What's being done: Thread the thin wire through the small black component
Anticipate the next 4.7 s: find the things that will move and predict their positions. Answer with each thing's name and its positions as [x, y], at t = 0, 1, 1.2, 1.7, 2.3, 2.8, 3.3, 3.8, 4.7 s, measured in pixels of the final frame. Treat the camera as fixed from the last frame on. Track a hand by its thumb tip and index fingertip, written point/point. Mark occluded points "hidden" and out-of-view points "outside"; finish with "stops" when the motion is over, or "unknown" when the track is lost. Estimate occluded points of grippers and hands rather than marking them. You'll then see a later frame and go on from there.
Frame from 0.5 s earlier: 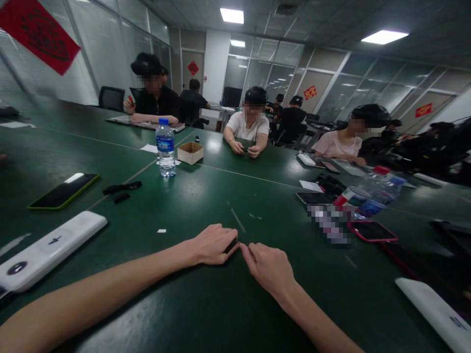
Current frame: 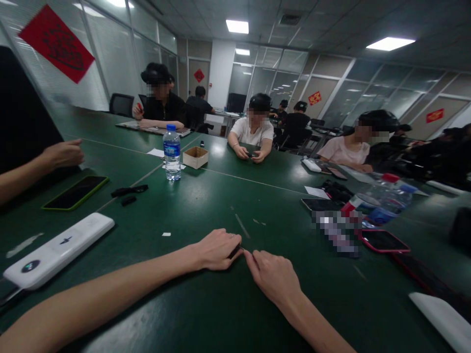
thin wire: hidden [237, 265] [240, 265] [246, 255] [244, 256] [246, 248] stops
left hand: [243, 253]/[236, 250] [245, 253]/[246, 251] [244, 260]/[238, 254] [242, 260]/[240, 246] [237, 255]/[239, 248] [238, 246]/[240, 240] [241, 253]/[238, 245] [244, 253]/[238, 249] [243, 252]/[232, 250]
right hand: [247, 254]/[255, 267] [241, 267]/[249, 273] [242, 267]/[249, 273] [250, 256]/[258, 267] [246, 258]/[255, 265] [250, 251]/[258, 264] stops

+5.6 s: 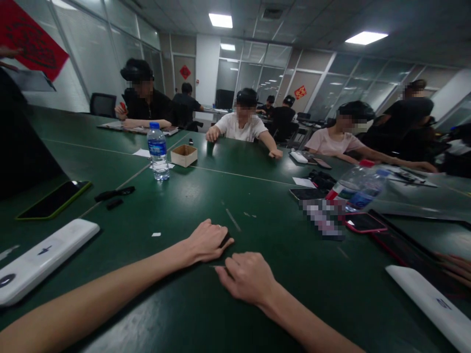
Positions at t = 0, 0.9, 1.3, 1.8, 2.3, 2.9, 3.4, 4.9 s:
thin wire: [215, 267] [233, 243] [234, 248] [233, 249] [233, 253] [236, 244] stops
small black component: [225, 239] [225, 245] [225, 248] [224, 251] [227, 245] stops
left hand: [233, 240]/[223, 240] [233, 244]/[223, 243] [234, 250]/[223, 247] [233, 252]/[223, 248] [235, 246]/[223, 245] stops
right hand: [219, 268]/[230, 271] [237, 246]/[246, 255] [239, 250]/[247, 257] [239, 250]/[249, 258] [239, 255]/[246, 262] [239, 247]/[247, 257] [238, 248]/[247, 259] [238, 248]/[247, 262]

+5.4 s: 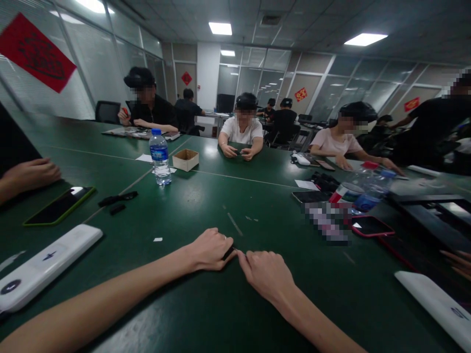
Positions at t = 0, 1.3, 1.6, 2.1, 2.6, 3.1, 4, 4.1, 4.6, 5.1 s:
thin wire: [236, 249] [236, 251] [237, 249] [236, 250] [213, 291] [228, 272] [227, 265] [226, 269] [226, 266] [230, 264]
small black component: [228, 252] [229, 252] [229, 252] [227, 252] [229, 250] [182, 229] [115, 200] [113, 206] hidden hidden
small black component: [117, 209] [117, 209] [117, 209] [117, 209] [117, 209] [117, 209] [116, 207] [116, 207] [115, 206] [184, 207]
left hand: [237, 253]/[227, 250] [236, 255]/[228, 250] [238, 253]/[228, 251] [237, 253]/[227, 251] [237, 252]/[228, 248] [230, 241]/[223, 236] [118, 203]/[111, 200] [117, 202]/[110, 199] [119, 212]/[122, 205] [190, 210]/[193, 211]
right hand: [240, 253]/[247, 268] [240, 253]/[249, 264] [241, 252]/[250, 262] [241, 252]/[250, 263] [216, 292]/[229, 290] [233, 269]/[241, 276] [229, 269]/[239, 277] [229, 268]/[240, 278] [228, 271]/[240, 277] [235, 263]/[243, 273]

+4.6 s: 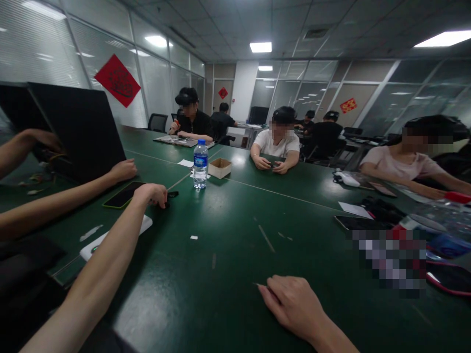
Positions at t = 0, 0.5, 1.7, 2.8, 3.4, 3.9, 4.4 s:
thin wire: [257, 284] [261, 283] [267, 269] [266, 270] [264, 270] [262, 273] [266, 280]
small black component: [163, 205] [223, 216] [261, 265] [258, 266] [259, 272] [260, 276] [260, 280]
left hand: [163, 211]/[165, 205] [225, 220]/[226, 221] [264, 272]/[265, 267] [265, 272]/[261, 268] [263, 271]/[256, 270] [264, 275]/[255, 274] [268, 283]/[258, 280]
right hand: [260, 290]/[270, 301] [267, 284]/[274, 297] [272, 270]/[280, 283] [270, 272]/[280, 283] [269, 274]/[278, 286] [268, 276]/[278, 288] [271, 280]/[283, 294]

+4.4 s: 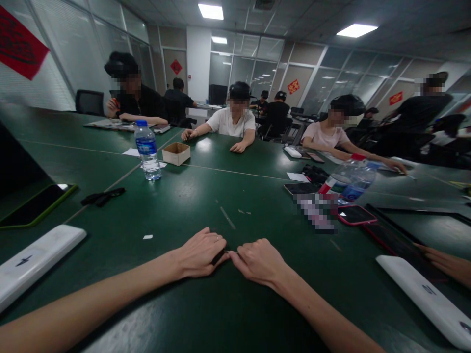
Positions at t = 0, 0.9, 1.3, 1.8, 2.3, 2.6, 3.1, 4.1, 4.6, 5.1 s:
thin wire: [228, 252] [230, 252] [225, 261] [232, 249] [234, 247] [236, 251] [234, 253] [235, 249] hidden hidden
small black component: [219, 256] [219, 257] [218, 249] [217, 247] [217, 244] [218, 244] [219, 244] [215, 236] [214, 232] [219, 235]
left hand: [229, 255]/[221, 254] [230, 257]/[219, 256] [223, 247]/[216, 249] [224, 248]/[218, 247] [222, 244]/[219, 242] [225, 245]/[222, 238] [224, 245]/[225, 238] [218, 225]/[227, 229] [224, 234]/[228, 230] [224, 235]/[232, 229]
right hand: [231, 252]/[244, 259] [233, 253]/[246, 261] [230, 262]/[243, 267] [237, 245]/[246, 254] [236, 253]/[234, 240] [238, 252]/[236, 245] [240, 252]/[232, 242] [239, 249]/[234, 236] [238, 248]/[230, 235] [239, 248]/[233, 239]

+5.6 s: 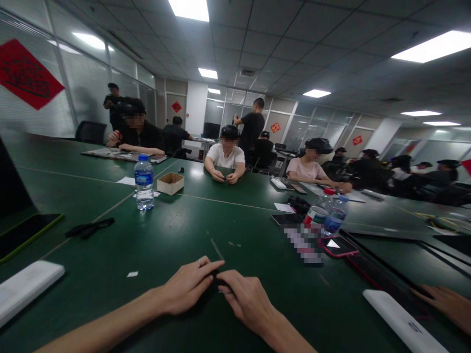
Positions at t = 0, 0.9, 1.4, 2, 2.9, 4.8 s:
small black component: [213, 275] [208, 278] [201, 274] [205, 286] [100, 226] [104, 224]
left hand: [211, 277]/[225, 263] [212, 285]/[217, 275] [199, 278]/[205, 277] [208, 289]/[208, 286] [95, 234]/[93, 234] [99, 229]/[111, 221]

